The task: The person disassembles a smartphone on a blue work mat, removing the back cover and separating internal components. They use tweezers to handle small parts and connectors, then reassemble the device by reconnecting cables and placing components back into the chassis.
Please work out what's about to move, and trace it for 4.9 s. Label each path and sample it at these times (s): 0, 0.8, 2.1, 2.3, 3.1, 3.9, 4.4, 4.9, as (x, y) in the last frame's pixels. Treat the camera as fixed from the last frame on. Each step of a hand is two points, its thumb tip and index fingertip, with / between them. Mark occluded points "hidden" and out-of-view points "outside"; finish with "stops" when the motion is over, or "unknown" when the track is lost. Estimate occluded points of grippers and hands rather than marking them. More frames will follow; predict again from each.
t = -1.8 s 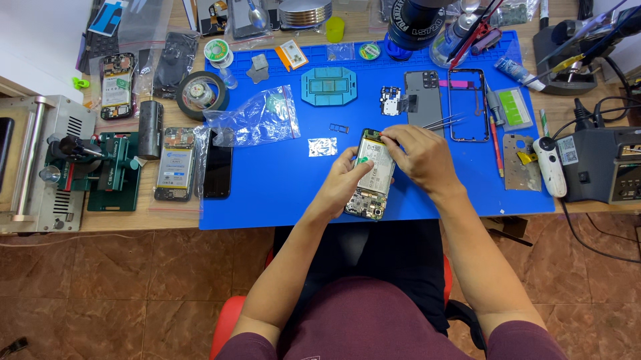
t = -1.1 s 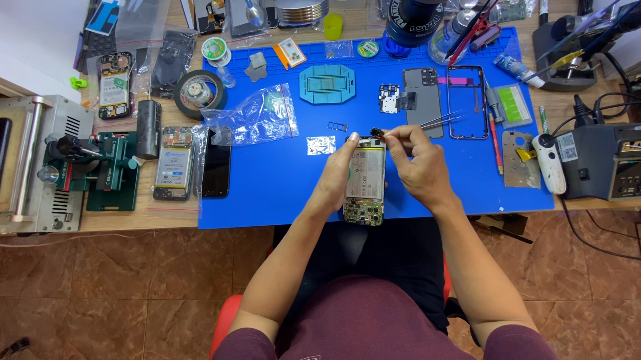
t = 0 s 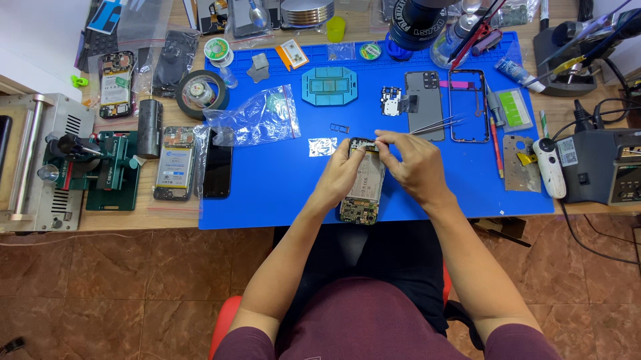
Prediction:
opened smartphone with exposed battery: (364, 181) (364, 185) (366, 194) (363, 194) (362, 187) (368, 181) stops
left hand: (358, 148)/(365, 152) (360, 157)/(367, 154) (369, 162)/(376, 162) (370, 162)/(374, 163) (359, 146)/(365, 144) (360, 148)/(371, 140) (361, 143)/(371, 142) (358, 144)/(368, 135)
right hand: (374, 141)/(377, 141) (375, 147)/(377, 147) (370, 154)/(371, 150) (369, 153)/(368, 150) (377, 151)/(374, 149) (380, 142)/(377, 141) (374, 142)/(371, 141) (369, 144)/(369, 133)

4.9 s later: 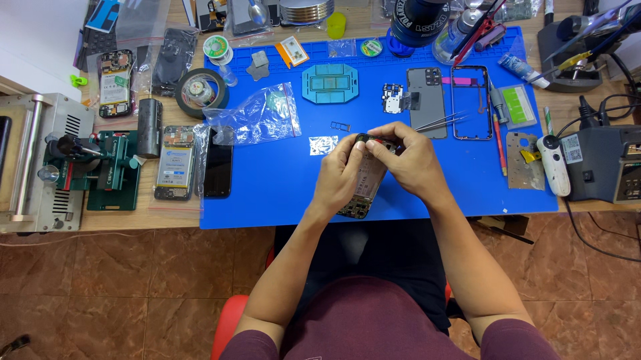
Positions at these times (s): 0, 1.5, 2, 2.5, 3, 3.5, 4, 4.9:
opened smartphone with exposed battery: (366, 178) (358, 168) (352, 158) (351, 160) (369, 146) (374, 152) (375, 154) (382, 146)
left hand: (357, 143)/(368, 134) (360, 139)/(365, 119) (344, 127)/(349, 114) (345, 128)/(347, 118) (326, 128)/(325, 116) (332, 132)/(347, 122) (337, 137)/(349, 122) (356, 128)/(363, 112)
right hand: (369, 144)/(369, 132) (366, 132)/(364, 123) (368, 138)/(370, 130) (366, 142)/(367, 134) (379, 141)/(374, 136) (384, 144)/(376, 136) (383, 146)/(376, 137) (388, 140)/(381, 131)

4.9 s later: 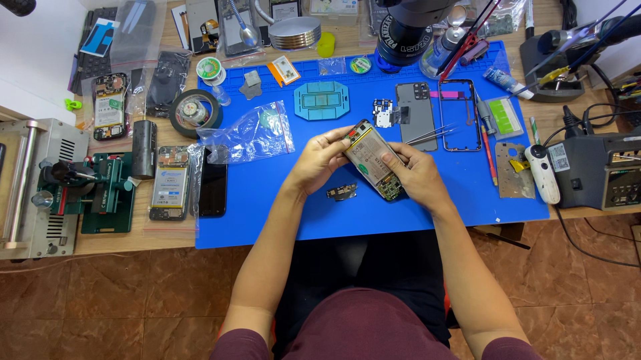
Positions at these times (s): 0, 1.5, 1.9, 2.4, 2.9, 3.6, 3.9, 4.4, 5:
metal tweezers: (430, 135) (402, 128) (396, 130) (394, 130) stops
right hand: (381, 155)/(374, 146) (390, 134)/(398, 125) (386, 134)/(395, 126) (384, 133)/(392, 126) stops

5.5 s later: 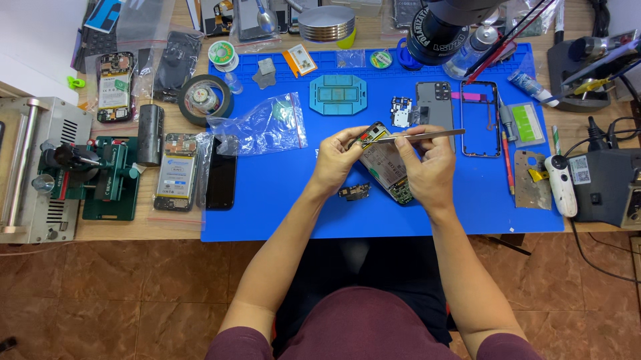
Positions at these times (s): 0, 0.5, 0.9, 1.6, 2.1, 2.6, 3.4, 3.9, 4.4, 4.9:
opened smartphone with exposed battery: (387, 163) (392, 163) (391, 163) (386, 139) (403, 148) (407, 151) (388, 143) (383, 143) (380, 144) (314, 136)
metal tweezers: (414, 136) (510, 129) (446, 135) (458, 157) stops
left hand: (364, 144)/(370, 122) (364, 143)/(372, 122) (364, 145)/(370, 123) (346, 142)/(343, 123) (369, 170)/(367, 145) (359, 168)/(367, 160) (348, 153)/(364, 147) (343, 152)/(358, 157) (353, 157)/(340, 130) (308, 125)/(330, 112)
right hand: (398, 138)/(408, 132) (508, 133)/(491, 124) (447, 142)/(454, 140) (400, 174)/(410, 148) (412, 156)/(415, 150) (417, 155)/(419, 144) (395, 145)/(397, 137) (389, 144)/(391, 137) (383, 143)/(386, 130) (347, 159)/(341, 159)

